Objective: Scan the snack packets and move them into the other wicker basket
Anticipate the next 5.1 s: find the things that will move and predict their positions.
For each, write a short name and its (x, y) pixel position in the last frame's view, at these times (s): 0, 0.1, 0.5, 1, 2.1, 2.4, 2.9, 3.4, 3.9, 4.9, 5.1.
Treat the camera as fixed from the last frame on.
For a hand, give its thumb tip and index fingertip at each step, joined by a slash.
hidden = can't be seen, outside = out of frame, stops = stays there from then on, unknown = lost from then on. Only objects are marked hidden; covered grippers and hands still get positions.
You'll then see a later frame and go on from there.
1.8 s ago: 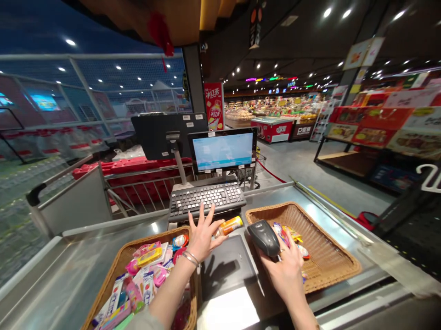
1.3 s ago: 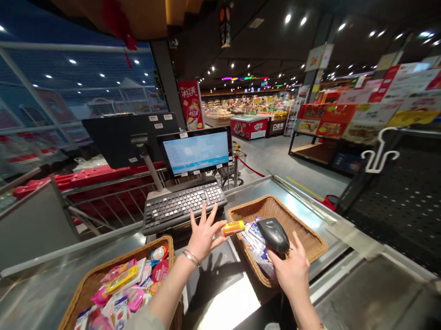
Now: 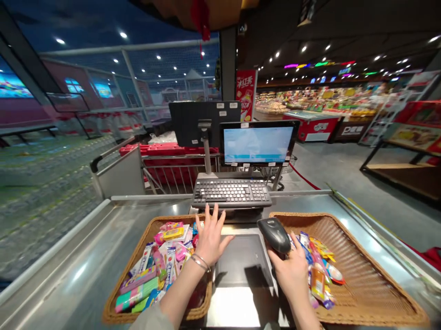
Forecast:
black barcode scanner: (275, 235) (271, 234) (244, 232) (234, 236) (237, 236) (237, 237) (233, 239) (229, 244) (224, 249) stops
small round orange snack packet: hidden hidden hidden hidden hidden hidden (194, 236) (199, 235) (202, 234) stops
left hand: (230, 234)/(226, 212) (225, 236)/(221, 213) (195, 244)/(190, 224) (185, 256)/(185, 237) (187, 249)/(185, 252) (184, 244)/(182, 247) (185, 237)/(184, 241) (188, 236)/(190, 239) (192, 235)/(192, 238) (194, 233)/(194, 235) (194, 232)/(194, 234)

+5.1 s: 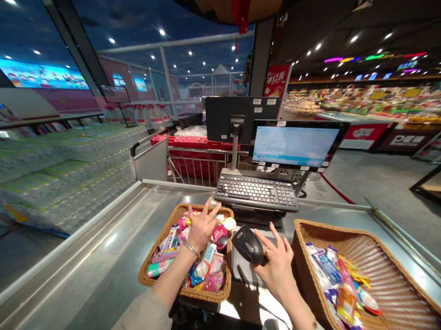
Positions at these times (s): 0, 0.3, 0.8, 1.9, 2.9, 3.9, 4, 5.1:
black barcode scanner: (248, 245) (248, 246) (248, 247) (250, 249) (253, 244) (263, 238) (264, 238) (311, 245)
small round orange snack packet: (229, 224) (229, 223) (226, 221) (227, 219) (227, 212) (248, 208) (249, 208) (276, 210)
left hand: (220, 222)/(219, 224) (220, 221)/(219, 223) (216, 220)/(216, 222) (217, 219)/(217, 222) (214, 217)/(220, 212) (240, 218)/(241, 221) (241, 218)/(243, 222) (266, 216)/(266, 219)
right hand: (257, 260)/(251, 252) (257, 261)/(252, 254) (257, 260)/(251, 252) (258, 260)/(251, 250) (262, 257)/(255, 246) (270, 253)/(265, 241) (271, 254)/(267, 241) (309, 257)/(315, 244)

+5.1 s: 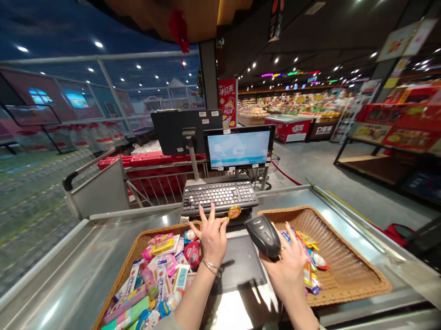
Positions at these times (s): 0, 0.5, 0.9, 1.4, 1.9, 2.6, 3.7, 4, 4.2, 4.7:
black barcode scanner: (263, 236) (307, 242) (346, 249) (343, 249) (288, 231) (236, 238) (217, 250) (219, 249) (220, 248) (224, 248)
small round orange snack packet: (234, 212) (259, 218) (284, 235) hidden hidden hidden hidden hidden hidden hidden
white and blue candy egg: (171, 303) (171, 303) (171, 303) (171, 303) (171, 303) (171, 303) (171, 303) (171, 299) (169, 288) (174, 262)
left hand: (226, 221)/(228, 223) (248, 222)/(249, 223) (274, 230)/(277, 231) (279, 235)/(281, 216) (242, 237)/(239, 216) (185, 261)/(182, 241) (178, 310)/(173, 297) (178, 300)/(171, 299) (175, 291)/(169, 286) (178, 260)/(175, 260)

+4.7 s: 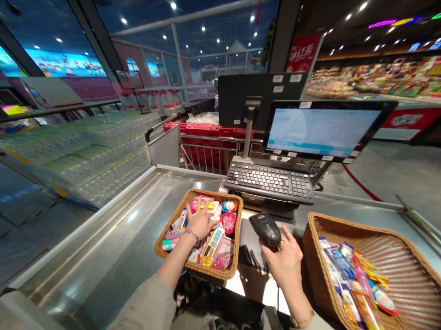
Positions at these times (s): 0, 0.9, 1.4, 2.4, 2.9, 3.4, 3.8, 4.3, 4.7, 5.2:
black barcode scanner: (265, 229) (269, 228) (269, 228) (272, 229) (276, 232) (274, 230) (277, 232) stops
white and blue candy egg: (214, 220) (217, 216) (219, 212) (229, 234) (228, 232) (221, 221) (223, 223) (225, 225) (228, 230) (227, 229)
left hand: (217, 220)/(214, 218) (215, 210)/(217, 211) (215, 204)/(215, 210) (231, 239)/(232, 223) (229, 236)/(226, 228) (214, 218)/(212, 223) (207, 221)/(221, 215) (215, 225)/(224, 219) (228, 242)/(227, 223) (227, 233)/(226, 224)
right hand: (263, 241)/(265, 236) (266, 240)/(268, 235) (266, 240)/(269, 235) (270, 243)/(272, 236) (273, 245)/(276, 237) (270, 244)/(274, 236) (273, 245)/(276, 238) (276, 246)/(279, 239) (273, 245)/(277, 238) (272, 246)/(275, 238)

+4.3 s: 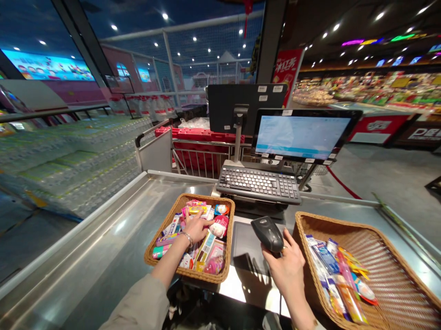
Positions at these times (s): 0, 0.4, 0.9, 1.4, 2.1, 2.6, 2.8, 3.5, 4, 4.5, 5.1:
black barcode scanner: (267, 234) (266, 234) (265, 234) (266, 234) (269, 239) (278, 247) (279, 248) (281, 249) (288, 253) (307, 252) (347, 264)
white and blue candy egg: (217, 229) (220, 233) (220, 233) (218, 228) (244, 215) (255, 216) (256, 216) (258, 214) (262, 210) (271, 210) (302, 222)
left hand: (207, 229)/(216, 223) (221, 246)/(220, 227) (219, 237)/(219, 228) (218, 235)/(217, 225) (243, 222)/(241, 211) (255, 222)/(253, 211) (256, 222)/(254, 210) (254, 216)/(256, 209) (261, 213)/(261, 204) (270, 216)/(270, 204) (299, 229)/(301, 215)
right hand: (265, 246)/(269, 239) (263, 245)/(266, 238) (262, 246)/(265, 238) (263, 247)/(266, 238) (276, 257)/(271, 242) (287, 262)/(282, 250) (287, 263)/(283, 250) (291, 264)/(286, 255) (301, 269)/(293, 258) (314, 267)/(310, 252) (337, 274)/(357, 258)

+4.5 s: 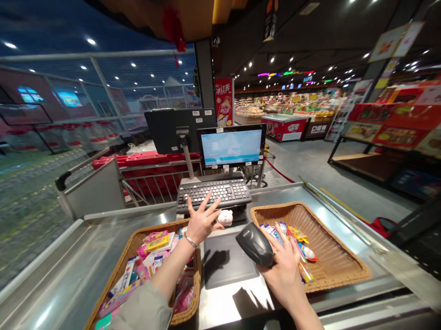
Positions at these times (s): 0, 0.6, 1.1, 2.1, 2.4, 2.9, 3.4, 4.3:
black barcode scanner: (255, 245) (281, 241) (309, 243) (274, 232) (254, 231) (234, 236) (229, 240) (227, 242)
white and blue candy egg: (225, 218) (249, 219) (274, 224) hidden hidden hidden hidden hidden
left hand: (225, 224)/(223, 213) (249, 226)/(247, 213) (268, 229)/(271, 214) (225, 234)/(229, 218) (209, 243)/(212, 224) (181, 258)/(181, 238) (168, 268)/(171, 251) (172, 267)/(168, 273)
right hand: (262, 255)/(257, 244) (278, 253)/(285, 234) (302, 253)/(311, 246) (267, 242)/(274, 236) (248, 242)/(253, 236) (229, 249)/(235, 241) (225, 254)/(232, 245) (223, 254)/(229, 247)

